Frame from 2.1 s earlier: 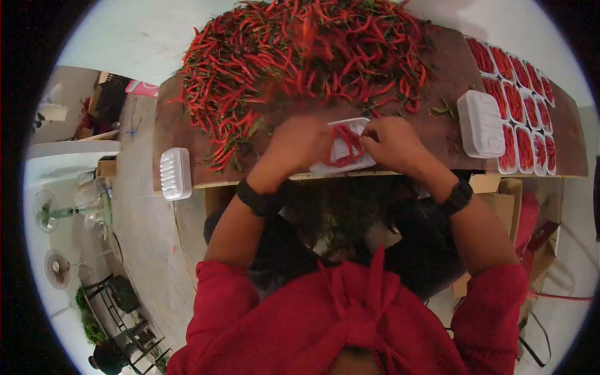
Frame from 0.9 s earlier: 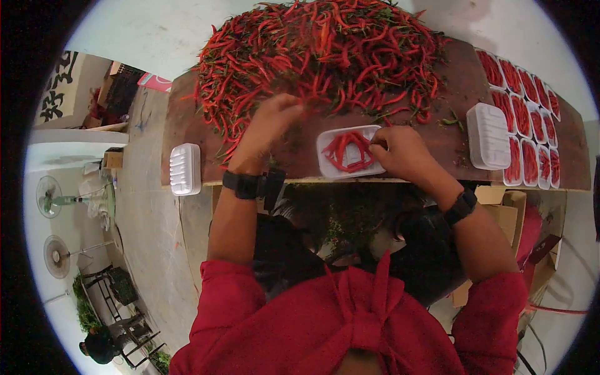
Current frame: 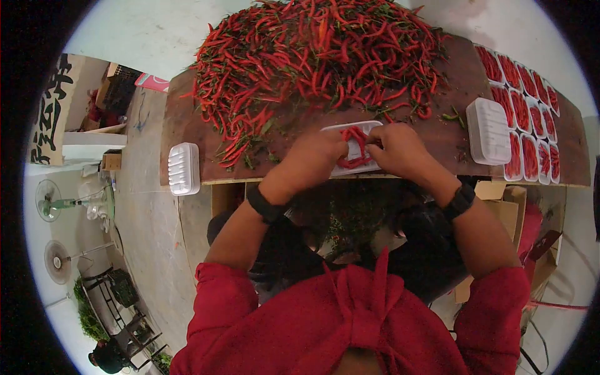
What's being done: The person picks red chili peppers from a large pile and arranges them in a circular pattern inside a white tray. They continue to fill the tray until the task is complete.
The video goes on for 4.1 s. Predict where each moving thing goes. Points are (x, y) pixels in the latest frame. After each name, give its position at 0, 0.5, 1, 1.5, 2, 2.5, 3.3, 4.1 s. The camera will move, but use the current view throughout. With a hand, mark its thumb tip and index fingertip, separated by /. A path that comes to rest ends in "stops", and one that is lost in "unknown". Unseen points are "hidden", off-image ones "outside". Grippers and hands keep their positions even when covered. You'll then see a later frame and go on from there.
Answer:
red chili pepper: hidden hidden hidden hidden hidden hidden (347, 146) (351, 165)
left hand: (336, 157)/(339, 155) (335, 157)/(338, 153) (336, 158)/(337, 156) (285, 114)/(284, 104) (307, 111)/(300, 105) (324, 134)/(320, 131) (340, 153)/(342, 144) (343, 176)/(347, 168)
right hand: (369, 148)/(369, 142) (370, 149)/(370, 142) (369, 150)/(369, 143) (374, 146)/(376, 141) (376, 145)/(378, 141) (367, 143)/(369, 140) (357, 148)/(358, 145) (360, 170)/(357, 170)

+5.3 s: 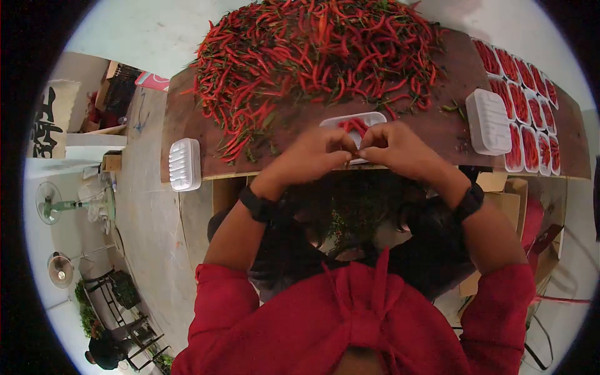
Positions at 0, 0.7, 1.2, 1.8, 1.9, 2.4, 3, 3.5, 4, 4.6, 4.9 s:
red chili pepper: (354, 154) (349, 129) (349, 127) (348, 128) (348, 127) (336, 132) (336, 132) (336, 132) hidden hidden hidden
red chili pepper: hidden hidden hidden hidden hidden hidden hidden (327, 109) (339, 155) (334, 166) (340, 161)
left hand: (350, 161)/(354, 156) (343, 146)/(344, 145) (342, 148)/(344, 147) (339, 151)/(343, 148) (338, 148)/(339, 144) (307, 107)/(308, 105) (322, 102)/(322, 100) (314, 119)/(317, 105) (321, 160)/(329, 148) (321, 168)/(324, 159) (325, 158)/(332, 150)
right hand: (364, 157)/(364, 155) (370, 140)/(374, 141) (370, 142)/(375, 143) (369, 142)/(372, 142) (371, 141)/(375, 141) (385, 156)/(386, 151) (378, 155)/(379, 150) (373, 130)/(370, 119) (354, 161)/(354, 156) (368, 207)/(378, 199) (359, 165)/(359, 155)

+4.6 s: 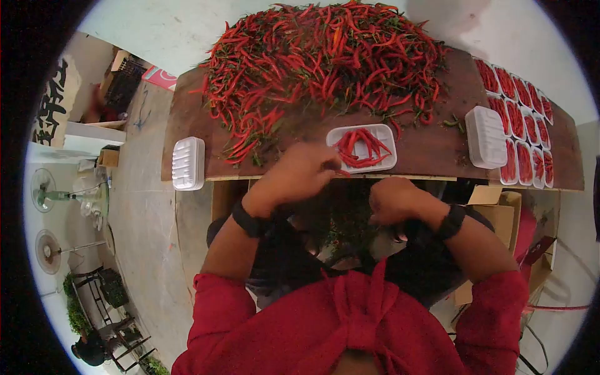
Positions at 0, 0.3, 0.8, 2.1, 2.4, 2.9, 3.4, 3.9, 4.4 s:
red chili pepper: (343, 172) (348, 168) (364, 135) (364, 139) (365, 139) (364, 139) stops
left hand: (331, 174)/(334, 166) (335, 164)/(342, 157) (359, 140)/(360, 124) (362, 160)/(364, 156) (363, 160)/(364, 156) (362, 163)/(363, 157) (354, 159)/(355, 155) (339, 144)/(338, 140) (283, 122)/(276, 114)
right hand: (372, 214)/(381, 207) (366, 173)/(366, 164) (365, 149)/(369, 149) (386, 146)/(393, 151) (386, 147)/(394, 152) (383, 148)/(393, 153) (382, 147)/(391, 152) stops

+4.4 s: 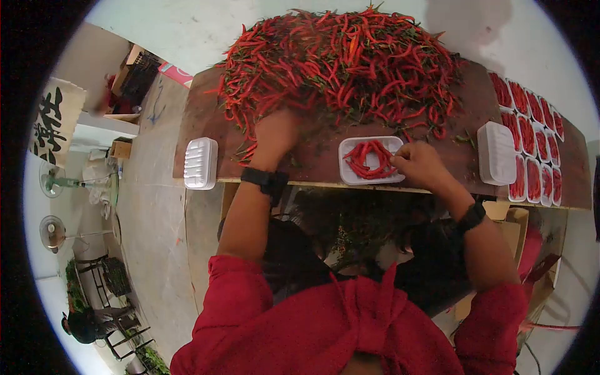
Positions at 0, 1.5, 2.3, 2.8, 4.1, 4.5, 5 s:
red chili pepper: hidden hidden hidden hidden (359, 188) (355, 186) (361, 166)
left hand: (296, 129)/(290, 120) (243, 178)/(240, 172) (255, 145)/(251, 141) (284, 132)/(281, 128) (348, 193)/(349, 185) (346, 192)/(346, 183) (345, 175)/(356, 168)
right hand: (392, 159)/(398, 165) (376, 174)/(382, 174) (389, 170)/(392, 172) (384, 168)/(385, 167) (370, 193)/(373, 190) (381, 184)/(387, 181) (382, 208)/(395, 204)

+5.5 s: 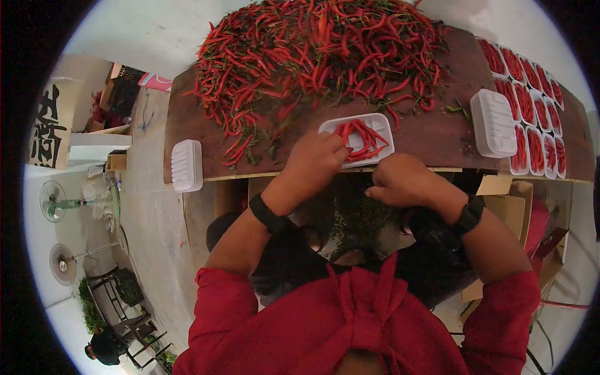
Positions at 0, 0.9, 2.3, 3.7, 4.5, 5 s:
red chili pepper: hidden hidden (249, 119) (333, 169) (321, 188) (347, 162)
left hand: (337, 160)/(337, 157) (332, 161)/(334, 158) (246, 133)/(242, 129) (317, 175)/(318, 170) (311, 182)/(315, 177) (340, 169)/(345, 163)
right hand: (372, 193)/(387, 188) (371, 188)/(385, 182) (370, 178)/(379, 174) (352, 170)/(354, 167) (357, 242)/(357, 233) (357, 172)/(357, 163)

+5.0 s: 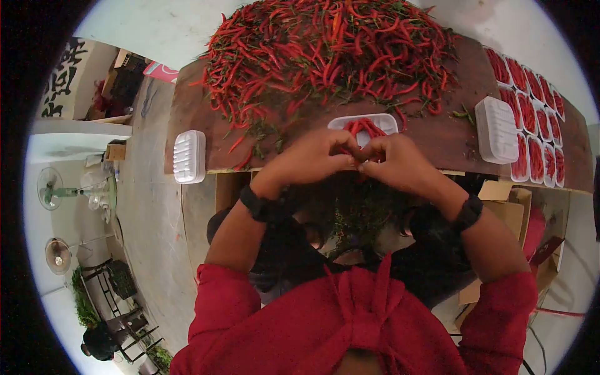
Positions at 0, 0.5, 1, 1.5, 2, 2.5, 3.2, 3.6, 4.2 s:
red chili pepper: (357, 159) (364, 126) (369, 130) (373, 134) (371, 136) (370, 142) stops
left hand: (350, 165)/(355, 160) (352, 126)/(352, 111) (353, 138)/(355, 126) (364, 151)/(363, 140) (356, 147)/(351, 144) (358, 150)/(353, 145) (357, 149)/(355, 143) (357, 149)/(356, 143) (303, 129)/(301, 125)
right hand: (366, 169)/(366, 161) (367, 139)/(373, 136) (374, 137)/(375, 138) (370, 134)/(374, 140) (381, 129)/(386, 137) (382, 132)/(387, 137) (380, 137)/(383, 141) (381, 138)/(376, 135) (382, 135)/(381, 134)

